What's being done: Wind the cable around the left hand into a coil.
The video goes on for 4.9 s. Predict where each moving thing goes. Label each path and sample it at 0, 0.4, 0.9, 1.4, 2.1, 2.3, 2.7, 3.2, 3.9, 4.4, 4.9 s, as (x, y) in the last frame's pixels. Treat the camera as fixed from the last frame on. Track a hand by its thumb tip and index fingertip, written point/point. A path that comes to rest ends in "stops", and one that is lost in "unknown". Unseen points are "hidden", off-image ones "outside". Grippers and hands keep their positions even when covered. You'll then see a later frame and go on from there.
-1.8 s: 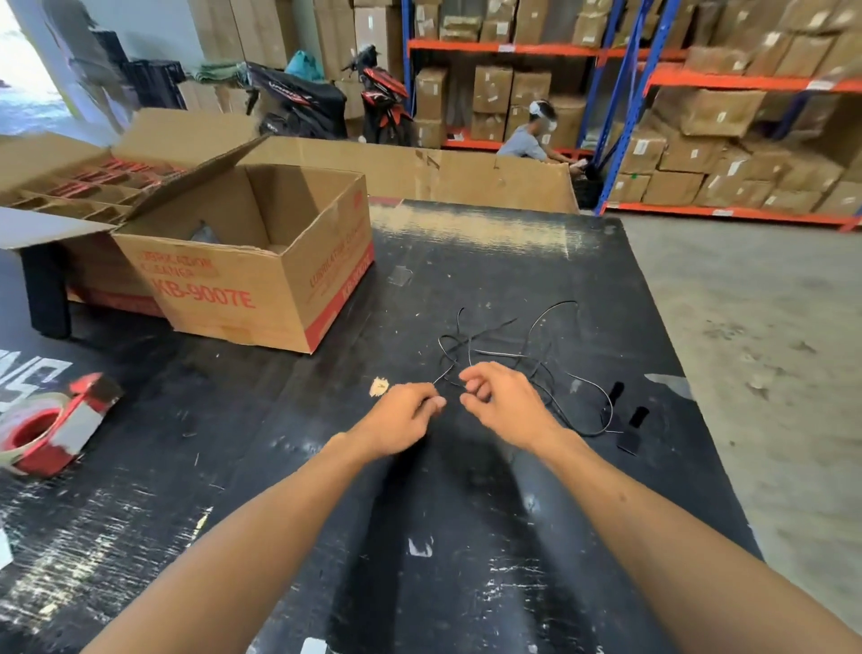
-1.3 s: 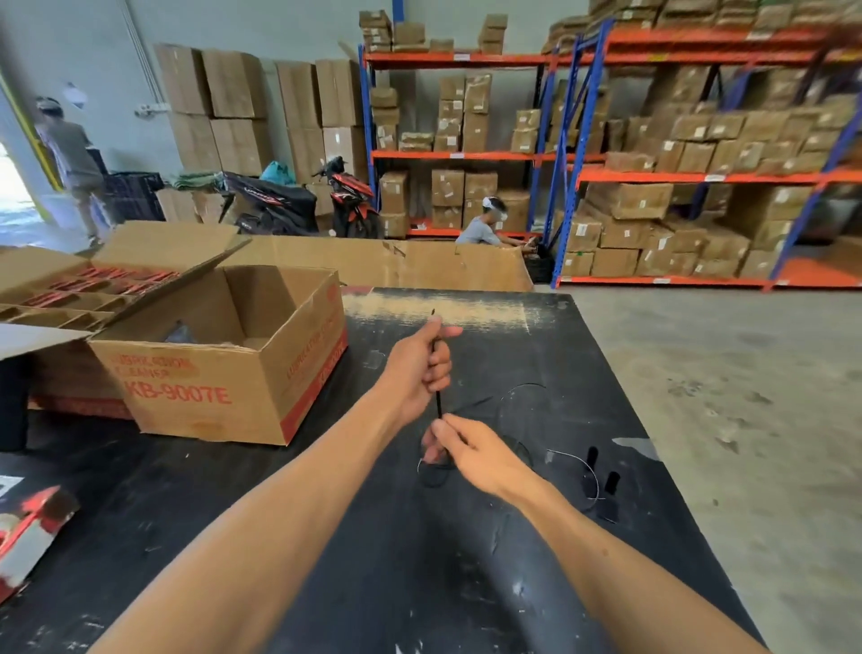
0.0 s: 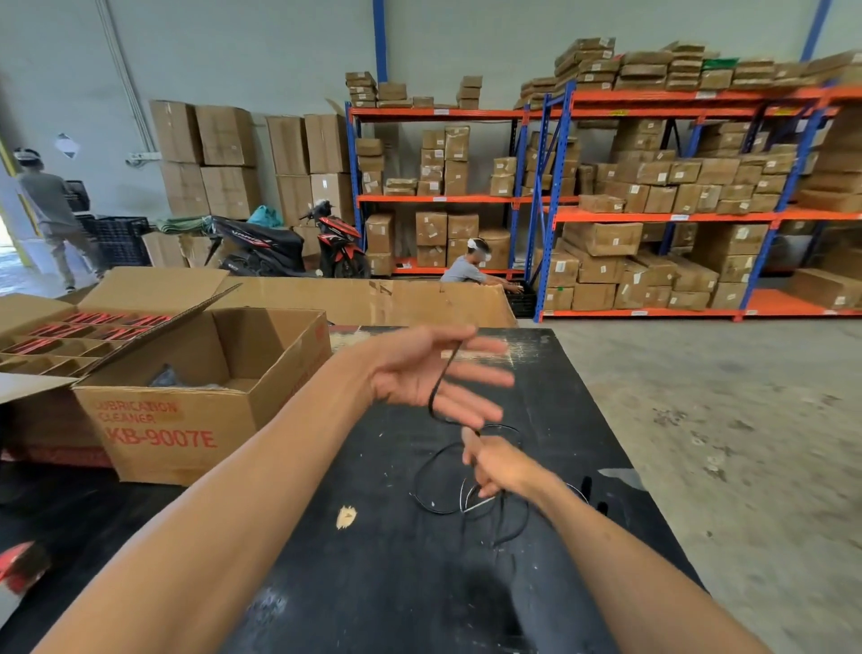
black cable: (465, 465) (481, 466) (480, 489) (490, 488) (479, 490) (470, 490) (469, 498) (479, 491) (480, 505) (405, 388) (437, 384)
left hand: (478, 338)/(504, 362) (426, 382)/(451, 394) (405, 321)/(424, 314) (427, 338)/(431, 342) (407, 334)/(429, 343) (399, 322)/(426, 325) (451, 355)/(494, 364) (385, 357)/(416, 356) (461, 413)/(497, 431) (388, 331)/(421, 327) (433, 315)/(478, 311)
right hand: (463, 434)/(465, 464) (467, 373)/(495, 379) (445, 383)/(439, 426) (489, 349)/(488, 380) (450, 390)/(469, 424) (446, 425)/(457, 465) (456, 445)/(485, 463) (471, 365)/(489, 398) (494, 380)/(530, 405) (468, 401)/(462, 430) (459, 428)/(463, 456)

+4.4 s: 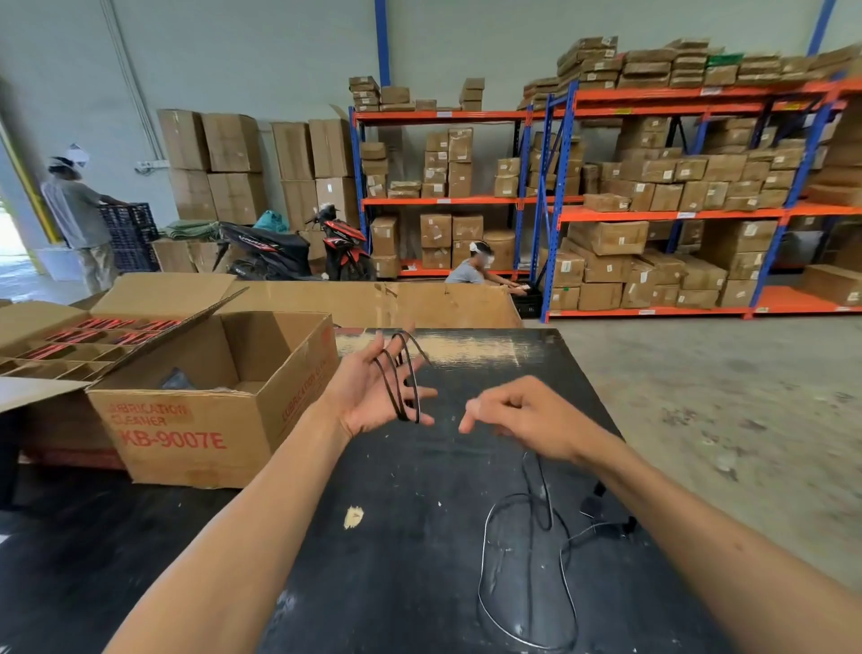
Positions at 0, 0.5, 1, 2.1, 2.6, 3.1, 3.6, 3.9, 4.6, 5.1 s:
black cable: (408, 388) (440, 384) (430, 416) (441, 441) (424, 346) (437, 427) (424, 372) (423, 336) (420, 414) (414, 343)
left hand: (391, 333)/(423, 328) (435, 316)/(479, 311) (433, 364)/(466, 372) (460, 393)/(491, 411) (406, 294)/(439, 287) (468, 366)/(506, 382) (412, 326)/(445, 325) (410, 288)/(441, 277) (438, 369)/(467, 378) (407, 297)/(440, 286)
right hand: (470, 401)/(465, 429) (462, 427)/(466, 455) (478, 339)/(499, 351) (482, 363)/(490, 367) (450, 429)/(431, 426) (484, 388)/(494, 397) (457, 378)/(476, 413) (455, 437)/(437, 444) (470, 327)/(492, 326) (444, 427)/(433, 436)

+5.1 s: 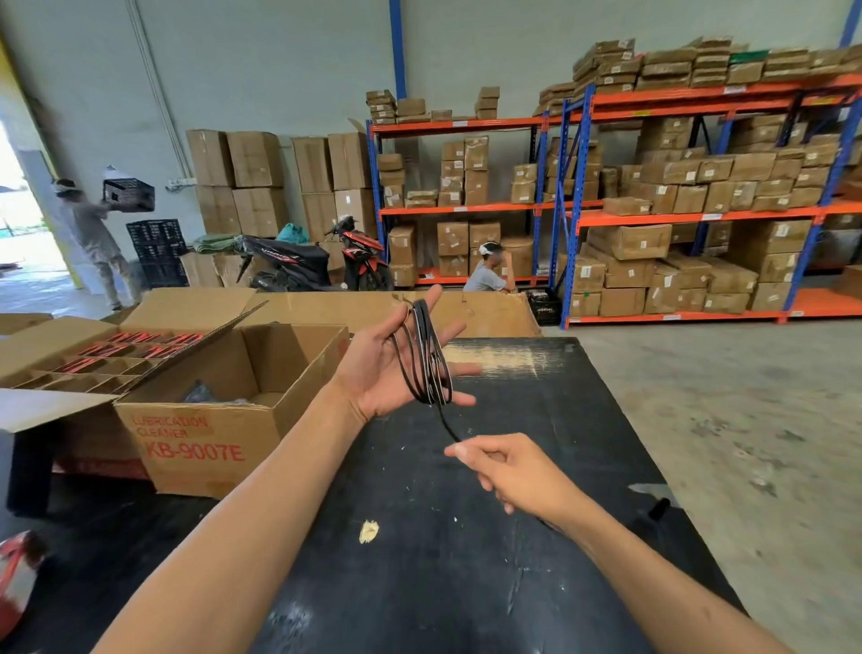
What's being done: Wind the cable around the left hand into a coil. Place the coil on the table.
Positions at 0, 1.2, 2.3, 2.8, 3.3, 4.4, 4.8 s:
black cable: (426, 357) (433, 355) (454, 439) (479, 447) (499, 468) (505, 476) (506, 482)
left hand: (419, 311)/(452, 299) (416, 309)/(450, 299) (435, 363)/(443, 437) (452, 378)/(457, 440) (469, 387)/(484, 458) (494, 441)/(510, 428) (487, 445)/(494, 451)
right hand: (457, 443)/(446, 452) (467, 433)/(449, 435) (470, 372)/(481, 391) (497, 378)/(496, 408) (515, 413)/(498, 414) (501, 424)/(517, 461) (507, 444)/(511, 463)

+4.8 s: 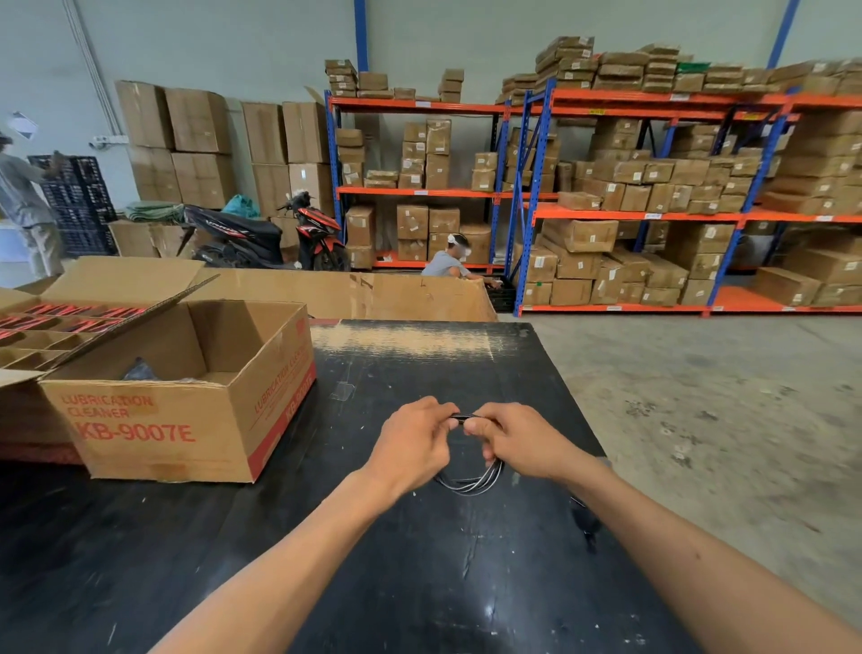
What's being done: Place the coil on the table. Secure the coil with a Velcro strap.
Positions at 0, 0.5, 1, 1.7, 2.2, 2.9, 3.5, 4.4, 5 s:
black cable: (467, 456) (503, 477) (532, 474) (526, 477) (512, 464) (514, 445) (554, 449) (570, 430) (571, 429)
black Velcro strap: (583, 514) (583, 514) (583, 514) (594, 489) (565, 482) (550, 442) (559, 433) (553, 388) (554, 386)
left hand: (450, 421)/(456, 427) (487, 444)/(480, 457) (517, 440)/(507, 459) (509, 445)/(503, 462) (494, 433)/(490, 447) (495, 418)/(490, 426) (537, 420)/(535, 428) (544, 412)/(547, 413) (553, 404)/(564, 409)
right hand: (469, 420)/(472, 438) (506, 442)/(503, 456) (539, 436)/(530, 445) (595, 486)/(609, 503) (576, 491)/(578, 482) (557, 451)/(545, 437) (563, 436)/(563, 418) (562, 409)/(574, 392) (565, 405)/(576, 389)

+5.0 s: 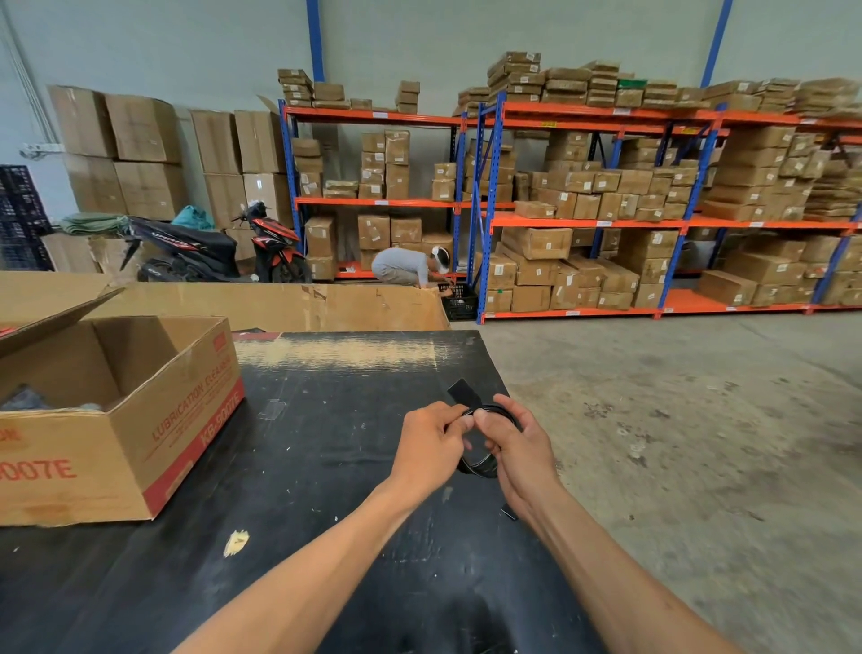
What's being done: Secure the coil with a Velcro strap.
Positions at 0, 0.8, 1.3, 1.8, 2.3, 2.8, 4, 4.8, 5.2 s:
black cable: (485, 441) (487, 439) (482, 466) (493, 496) (469, 508) (471, 468) (466, 443) (456, 481) (450, 475)
black Velcro strap: (465, 396) (476, 394) (483, 410) (502, 444) (496, 462) (503, 427) hidden (468, 523) (464, 509)
left hand: (466, 415)/(478, 420) (478, 400)/(481, 406) (468, 413)/(473, 432) (486, 448)/(491, 449) (472, 467)/(469, 474) (485, 426)/(486, 411) (459, 436)/(446, 451) (450, 444)/(456, 467) (438, 446)/(434, 457)
right hand: (477, 416)/(491, 398) (482, 410)/(508, 403) (482, 411)/(490, 402) (509, 436)/(503, 430) (500, 469)/(498, 473) (509, 434)/(500, 430) (483, 423)/(476, 390) (471, 451)/(463, 456) (525, 471)/(520, 455)

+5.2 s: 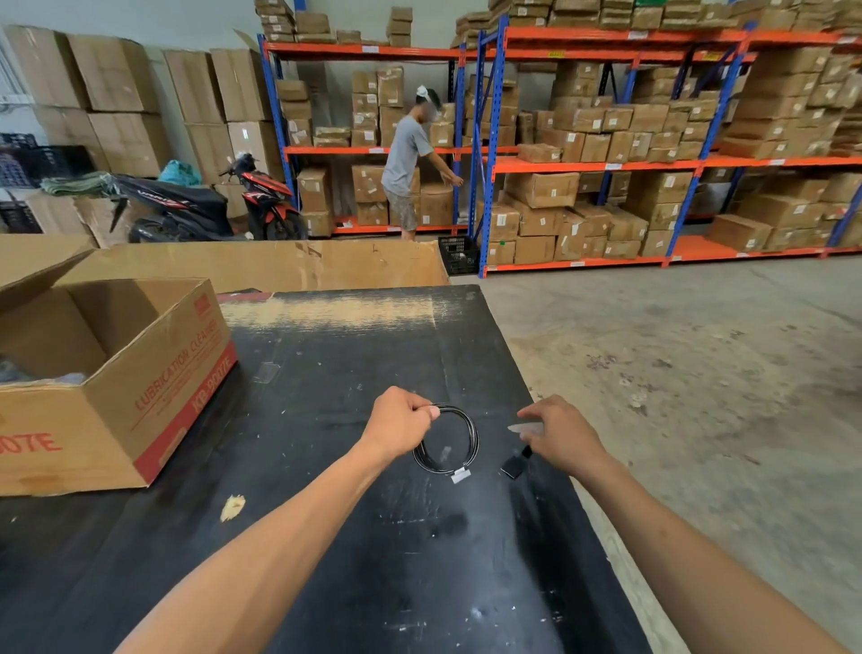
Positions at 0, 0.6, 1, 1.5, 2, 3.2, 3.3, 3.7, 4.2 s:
black cable: (446, 440) (440, 433) (457, 410) (480, 406) (462, 407) (465, 422) (468, 422) (472, 444) (500, 456)
black Velcro strap: (461, 475) (458, 459) (476, 433) hidden hidden hidden (490, 463) (493, 487) (520, 494)
black Velcro strap: (516, 464) (495, 448) (474, 416) (452, 379) (460, 393) (468, 395) (454, 381) (459, 405) (487, 418)
left hand: (434, 410)/(430, 422) (424, 412)/(428, 418) (436, 391)/(443, 393) (462, 395)/(466, 385) (457, 403)/(456, 385) (456, 406)/(453, 425) (447, 399)/(454, 417) (445, 428)/(446, 426) (474, 448)/(469, 442)
right hand: (525, 432)/(519, 416) (520, 454)/(526, 463) (484, 422)/(493, 439) (480, 395)/(468, 407) (466, 399)/(465, 405) (480, 379)/(479, 407) (484, 361)/(483, 390) (492, 426)/(494, 437) (524, 451)/(526, 461)

